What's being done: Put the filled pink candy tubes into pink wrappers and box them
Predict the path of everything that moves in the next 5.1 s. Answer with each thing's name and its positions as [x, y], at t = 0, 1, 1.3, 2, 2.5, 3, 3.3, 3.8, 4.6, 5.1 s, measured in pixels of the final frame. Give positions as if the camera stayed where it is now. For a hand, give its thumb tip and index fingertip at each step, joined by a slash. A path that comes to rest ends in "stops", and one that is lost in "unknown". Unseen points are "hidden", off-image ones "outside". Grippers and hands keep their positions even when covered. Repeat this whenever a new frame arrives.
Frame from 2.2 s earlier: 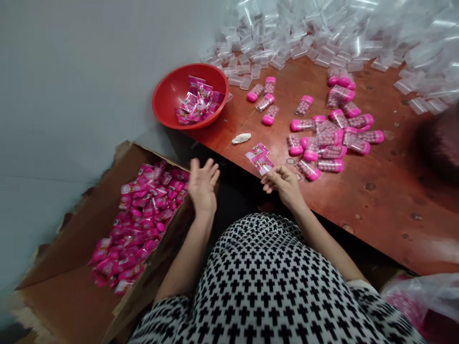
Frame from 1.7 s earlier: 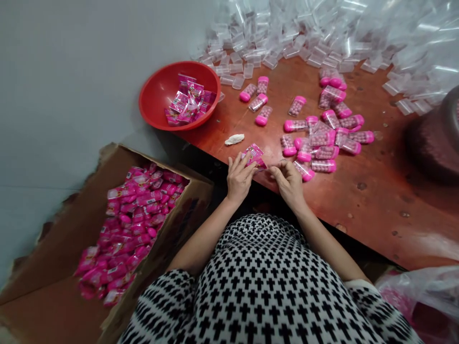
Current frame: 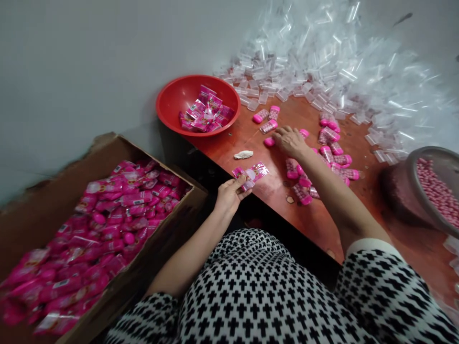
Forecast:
pink printed wrapper: [247, 179] [269, 173] [272, 171] [276, 173] [253, 176] hidden hidden hidden hidden hidden
pink-capped candy tube: [273, 140] [272, 190] [273, 189] [274, 184] [251, 176] hidden hidden hidden hidden hidden
pink printed wrapper: [260, 171] [260, 171] [260, 171] [260, 171] [260, 171] [260, 171] [260, 170] [264, 172] [258, 187] [250, 176]
pink-capped candy tube: [292, 169] [292, 169] [292, 169] [292, 169] [292, 169] [292, 169] [292, 169] [292, 169] [293, 171] [282, 183]
left hand: [247, 175]/[244, 179] [268, 172]/[266, 177] [277, 180]/[272, 181] [281, 183]/[276, 188] [255, 185]/[253, 187] [259, 177]/[258, 169] [257, 174]/[261, 172] [259, 176]/[262, 172] [260, 189]/[256, 191] [249, 173]/[248, 177]
right hand: [277, 140]/[273, 138] [277, 190]/[271, 195] [277, 191]/[272, 192] [280, 186]/[274, 189] [272, 190]/[274, 191] [280, 188]/[278, 194] [275, 186]/[274, 191] [273, 181]/[275, 179] [288, 168]/[278, 164] [280, 184]/[281, 185]

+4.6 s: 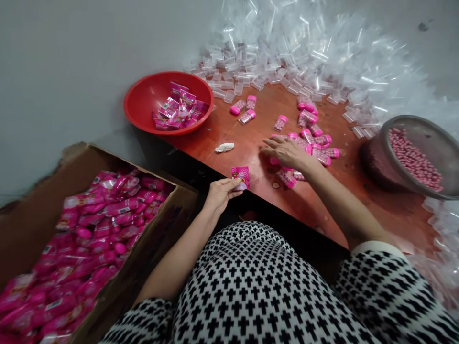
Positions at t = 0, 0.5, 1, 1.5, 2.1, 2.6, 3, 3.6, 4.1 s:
pink printed wrapper: [240, 177] [225, 168] [234, 168] [244, 164] [253, 164] [244, 168] [100, 191] hidden hidden
pink-capped candy tube: [275, 157] [262, 169] [251, 183] [253, 182] [254, 177] [246, 170] [107, 191] hidden hidden
left hand: [243, 179]/[240, 182] [230, 165]/[230, 168] [242, 166]/[243, 170] [253, 171]/[251, 178] [259, 174]/[254, 185] [256, 177]/[254, 185] [132, 190]/[111, 184] [178, 116]/[177, 117] [180, 120]/[178, 125]
right hand: [270, 155]/[261, 153] [260, 170]/[262, 171] [249, 187]/[252, 186] [250, 186]/[253, 185] [254, 181]/[254, 185] [254, 179]/[259, 177] [225, 170]/[229, 176] [205, 171]/[209, 176] [205, 170]/[208, 174]

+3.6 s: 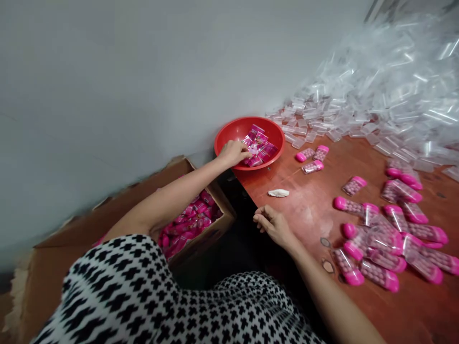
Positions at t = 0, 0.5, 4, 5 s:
pink printed wrapper: hidden [245, 149] [268, 236] [311, 228]
pink printed wrapper: hidden [246, 149] [268, 237] [315, 228]
left hand: [251, 154]/[250, 154] [251, 157]/[248, 160] [265, 212]/[264, 234] [331, 218]/[325, 209]
right hand: [256, 215]/[257, 219] [256, 214]/[257, 218] [259, 236]/[267, 242] [323, 250]/[320, 265]

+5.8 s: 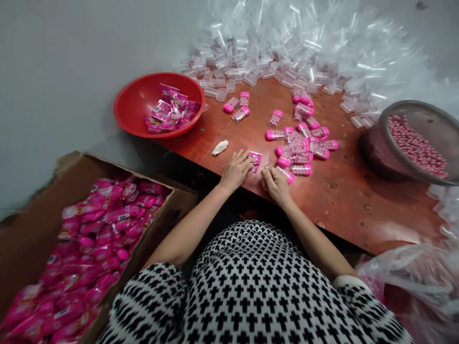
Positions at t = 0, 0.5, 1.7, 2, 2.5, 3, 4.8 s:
pink printed wrapper: [253, 162] [252, 166] [260, 177] [257, 180] [251, 181] [253, 179] [262, 163]
pink-capped candy tube: hidden hidden [272, 175] [265, 173] [272, 187] [273, 183] [269, 179]
left hand: [253, 166]/[256, 160] [250, 173]/[249, 168] [263, 171]/[259, 179] [263, 179]/[263, 185] [250, 170]/[248, 179] [250, 170]/[251, 173] [271, 174]/[266, 182]
right hand: [264, 169]/[266, 182] [256, 170]/[261, 163] [280, 177]/[276, 176] [271, 173]/[267, 173] [277, 190]/[274, 189] [276, 190]/[276, 179] [267, 188]/[267, 193]

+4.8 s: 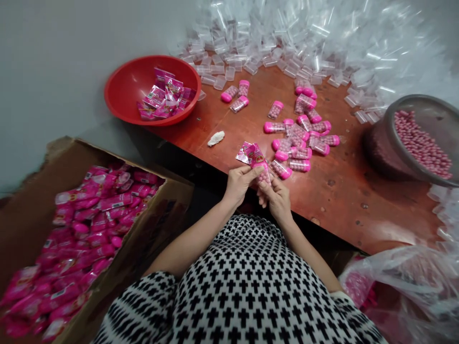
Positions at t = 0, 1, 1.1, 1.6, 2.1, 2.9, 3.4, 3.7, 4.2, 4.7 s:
pink printed wrapper: [256, 157] [261, 179] [260, 180] [247, 153] [251, 154] [253, 152] [250, 155] [244, 158] [250, 157] [255, 154]
pink-capped candy tube: [263, 174] [263, 165] [267, 168] [255, 174] [257, 174] [259, 172] [257, 175] [251, 176] [253, 176] [261, 174]
left hand: [264, 168]/[260, 176] [266, 185]/[259, 191] [267, 186]/[260, 191] [253, 161]/[254, 169] [260, 164]/[258, 170] [253, 163]/[260, 169] [252, 167]/[257, 173] [255, 165]/[254, 172] [249, 161]/[260, 170] [253, 168]/[258, 170]
right hand: [260, 183]/[261, 188] [264, 165]/[266, 172] [269, 158]/[269, 164] [260, 184]/[262, 180] [260, 182]/[262, 181] [262, 181]/[264, 181] [260, 183]/[263, 183] [254, 185]/[258, 184] [260, 184]/[262, 183] [267, 182]/[270, 185]

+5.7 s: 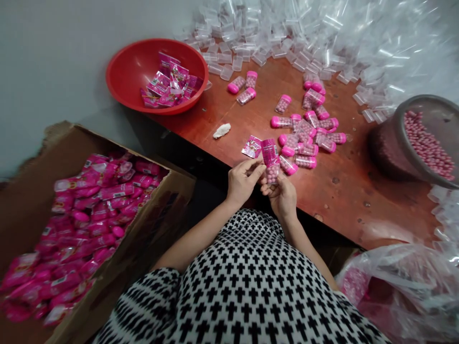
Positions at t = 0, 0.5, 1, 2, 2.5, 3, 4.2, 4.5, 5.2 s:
pink printed wrapper: [270, 152] [263, 154] [259, 156] [260, 158] [257, 168] [260, 173] [252, 161] [266, 161] [261, 163]
pink-capped candy tube: [273, 171] [268, 172] [265, 174] [267, 172] [262, 176] [267, 181] [278, 169] [280, 167] hidden
left hand: [264, 166]/[265, 160] [266, 170]/[269, 165] [263, 170]/[265, 170] [259, 164]/[258, 165] [258, 159]/[249, 160] [264, 161]/[251, 165] [250, 154]/[246, 154] [261, 159]/[261, 156] [252, 155]/[259, 167]
right hand: [278, 173]/[268, 175] [268, 178]/[265, 172] [264, 181]/[264, 171] [270, 179]/[268, 171] [268, 177]/[263, 176] [269, 176]/[266, 171] [278, 169]/[280, 161] [272, 165]/[267, 168] [273, 171]/[266, 168]

